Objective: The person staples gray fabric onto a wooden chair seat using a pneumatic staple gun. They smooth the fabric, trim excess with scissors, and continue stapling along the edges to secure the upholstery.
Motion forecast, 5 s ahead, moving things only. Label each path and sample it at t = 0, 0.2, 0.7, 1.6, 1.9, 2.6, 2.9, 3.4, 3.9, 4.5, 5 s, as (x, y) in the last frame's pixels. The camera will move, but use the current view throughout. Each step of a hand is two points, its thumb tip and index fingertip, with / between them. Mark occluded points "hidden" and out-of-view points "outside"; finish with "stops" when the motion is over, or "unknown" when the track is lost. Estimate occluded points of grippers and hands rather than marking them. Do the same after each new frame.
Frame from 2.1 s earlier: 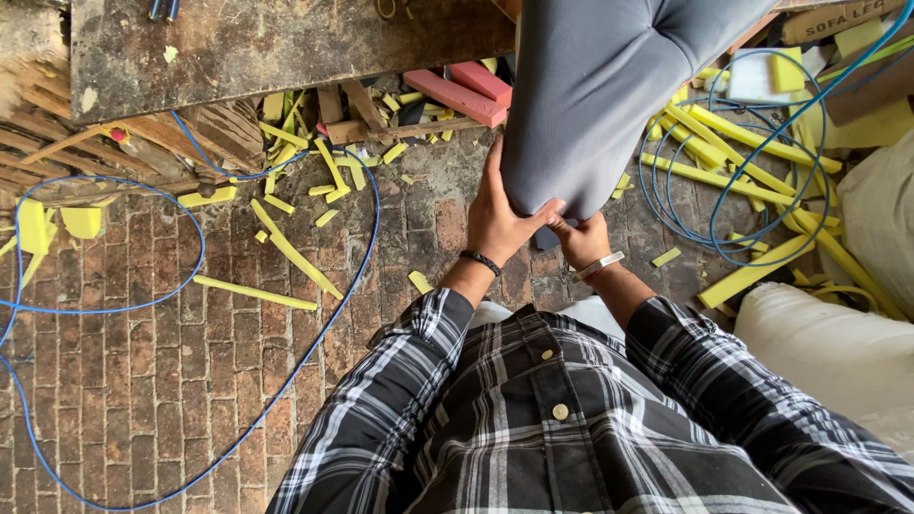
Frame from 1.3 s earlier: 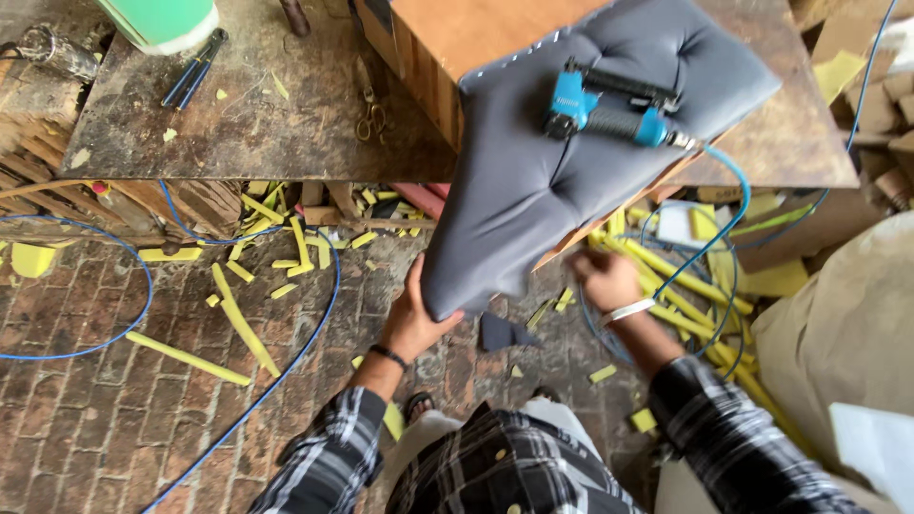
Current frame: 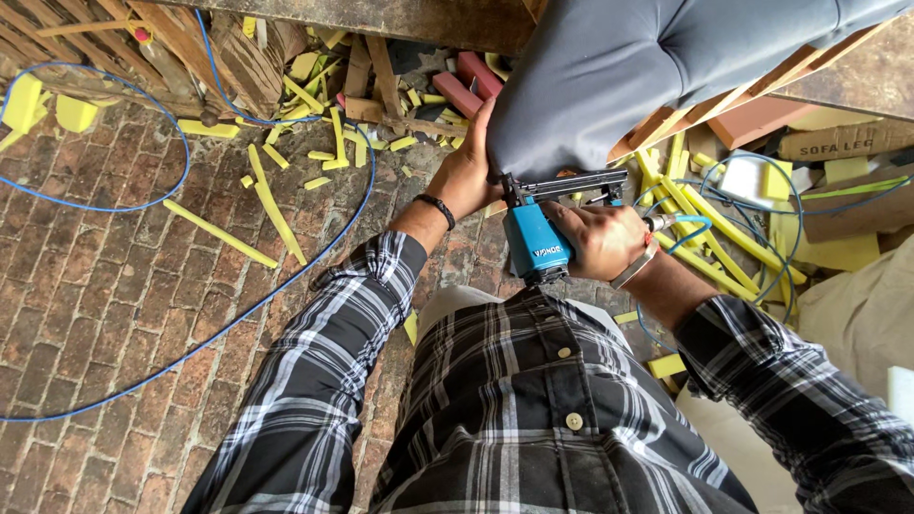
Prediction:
blue pneumatic staple gun: (557, 228) (561, 227) (557, 227) (446, 67) (408, 21) outside outside outside outside outside outside
gray upholstery fabric: (628, 71) (631, 70) (633, 70) (560, 63) stops
left hand: (500, 177)/(486, 98) (500, 171)/(491, 96) (502, 180)/(483, 98) (411, 139)/(373, 49) (381, 82)/(359, 22) outside outside outside outside outside outside
right hand: (569, 249)/(551, 203) (577, 247)/(554, 201) (563, 254)/(545, 204) (454, 78)/(434, 66) (433, 45)/(418, 29) outside outside outside outside outside outside

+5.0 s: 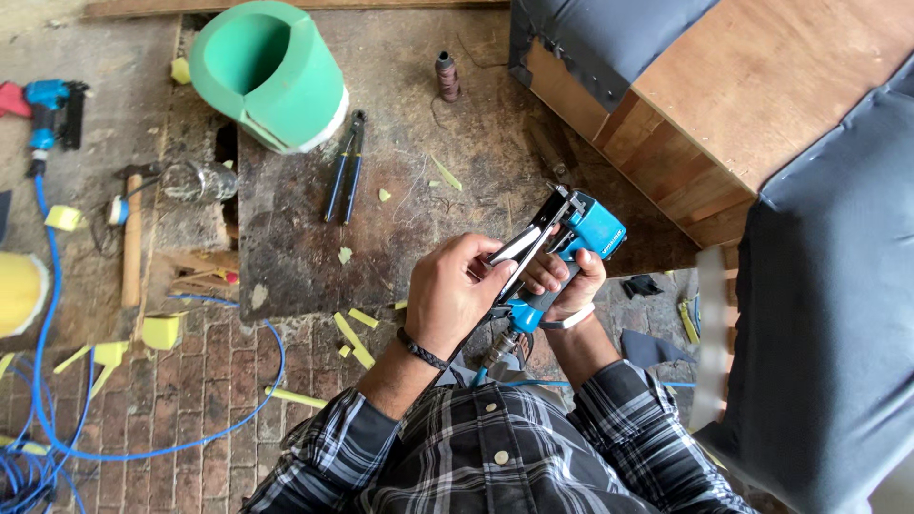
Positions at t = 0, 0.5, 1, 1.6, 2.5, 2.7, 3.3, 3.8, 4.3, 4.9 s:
blue pneumatic staple gun: (560, 260) (525, 305) outside outside outside stops
gray upholstery fabric: (835, 307) (835, 307) (835, 307) (835, 307) (848, 299) (837, 319) (827, 347) (805, 339) (816, 353) (791, 333)
strip of staples: (514, 246) (484, 296) hidden hidden hidden hidden hidden hidden hidden hidden
left hand: (511, 265)/(497, 246) (476, 312)/(472, 295) outside/(486, 476) outside (733, 448)/(757, 394) (740, 462)/(788, 416) (759, 465)/(829, 442) (747, 472)/(830, 464) (762, 473)/(823, 490) (759, 459)/(727, 399)
right hand: (586, 255)/(558, 234) (557, 271)/(524, 254) (646, 390)/(610, 359) outside outside (820, 445)/(790, 444) (890, 462)/(860, 466) (825, 437)/(803, 425) (838, 474)/(816, 475) (772, 431)/(753, 426)

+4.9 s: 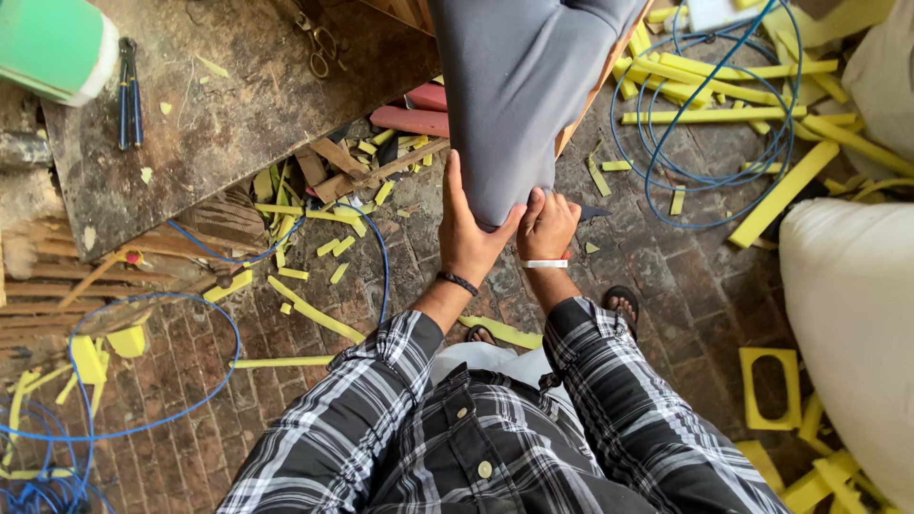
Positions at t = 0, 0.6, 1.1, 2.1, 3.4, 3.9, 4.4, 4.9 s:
blue pneumatic staple gun: outside outside outside (569, 210) outside outside outside outside
gray upholstery fabric: (521, 79) outside outside (531, 19) (506, 4) (509, 0) outside outside
left hand: (521, 210)/(451, 153) (506, 195)/(434, 134) (493, 187)/(422, 119) (494, 182)/(431, 116) (485, 182)/(422, 99) (542, 95)/(524, 14) (546, 93)/(553, 15) (523, 106)/(539, 19)
right hand: (533, 182)/(531, 190) outside outside (561, 232)/(550, 186) (577, 59)/(559, 75) (577, 83)/(545, 72) (562, 66)/(533, 79) outside

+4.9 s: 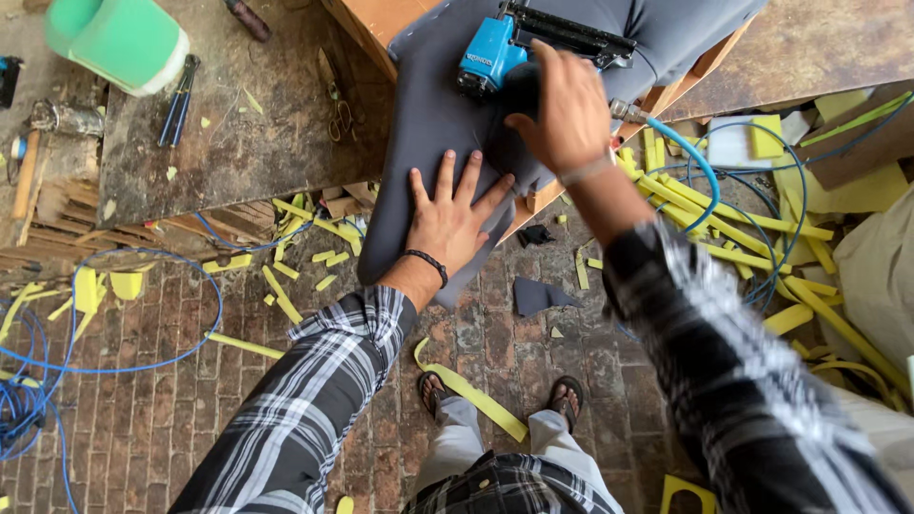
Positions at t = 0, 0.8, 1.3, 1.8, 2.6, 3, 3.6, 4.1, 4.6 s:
blue pneumatic staple gun: (531, 57) (512, 269) (519, 270) (545, 248) (517, 308) (477, 302) (510, 314) (499, 300) (490, 288)
gray upholstery fabric: (478, 121) (485, 139) (483, 137) (480, 137) (485, 140) (483, 163) (482, 154) (495, 137) (492, 136)
left hand: (484, 236)/(510, 176) (467, 221)/(498, 174) (461, 226)/(498, 174) (464, 212)/(502, 172) (492, 237)/(500, 176) (436, 244)/(432, 195) (437, 252)/(449, 201) (437, 245)/(451, 197) (447, 239)/(458, 193)
right hand: (514, 123)/(541, 48) (501, 290)/(513, 285) (508, 288)/(507, 274) (538, 252)/(517, 248) (507, 292)/(501, 301) (449, 294)/(461, 294) (492, 317)/(496, 326) (504, 325)/(516, 294) (497, 318)/(508, 274)

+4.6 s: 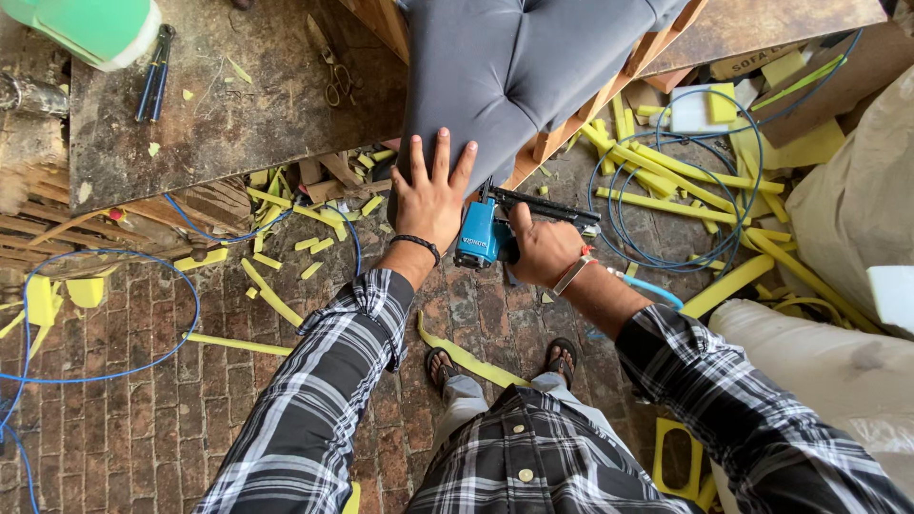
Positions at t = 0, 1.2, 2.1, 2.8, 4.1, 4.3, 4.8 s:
blue pneumatic staple gun: (511, 228) (489, 256) (500, 266) (467, 272) (466, 247) (486, 262) (482, 250)
gray upholstery fabric: (503, 83) (504, 119) (514, 119) (506, 119) (501, 128) stops
left hand: (459, 191)/(472, 141) (446, 205)/(427, 127) (442, 169)/(424, 125) (420, 158)/(421, 127) (417, 168)/(419, 132) stops
right hand: (514, 263)/(522, 220) (477, 260)/(479, 271) (493, 251)/(462, 255) (470, 247)/(442, 265) (448, 244)/(435, 252) (469, 263)/(448, 267) (460, 251)/(449, 262)

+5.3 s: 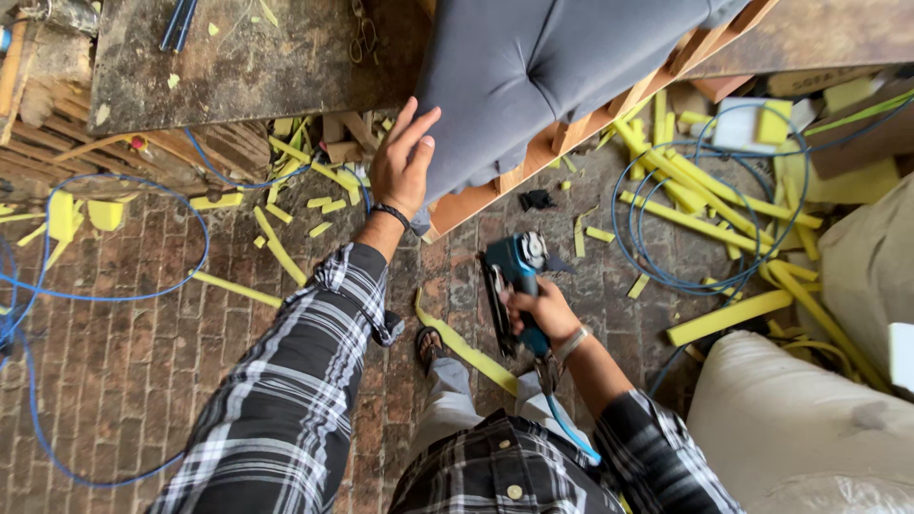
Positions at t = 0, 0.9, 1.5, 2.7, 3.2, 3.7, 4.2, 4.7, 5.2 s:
blue pneumatic staple gun: (517, 286) (483, 337) (441, 162) outside outside hidden hidden hidden hidden
gray upholstery fabric: (521, 79) (426, 60) (426, 60) (426, 60) (426, 60) (426, 60) (426, 60) (408, 164) (413, 158)
brass-handled scissors: (361, 29) (361, 29) (361, 29) (373, 37) (377, 65) (336, 226) (398, 331) (435, 357) (429, 307)
left hand: (429, 138)/(435, 111) (441, 235)/(451, 221) (429, 234)/(442, 236) (412, 63)/(388, 45) (400, 77)/(409, 73) (349, 269)/(354, 273) (405, 348)/(434, 359) (475, 248)/(472, 248) (470, 259)/(474, 248)
right hand: (502, 297)/(508, 295) (512, 345)/(523, 347) (540, 232)/(546, 161) (443, 223)/(461, 182) (404, 295)/(428, 272) (348, 288)/(352, 269) (387, 374)/(400, 368) (418, 384)/(432, 398) (418, 330)/(422, 345)

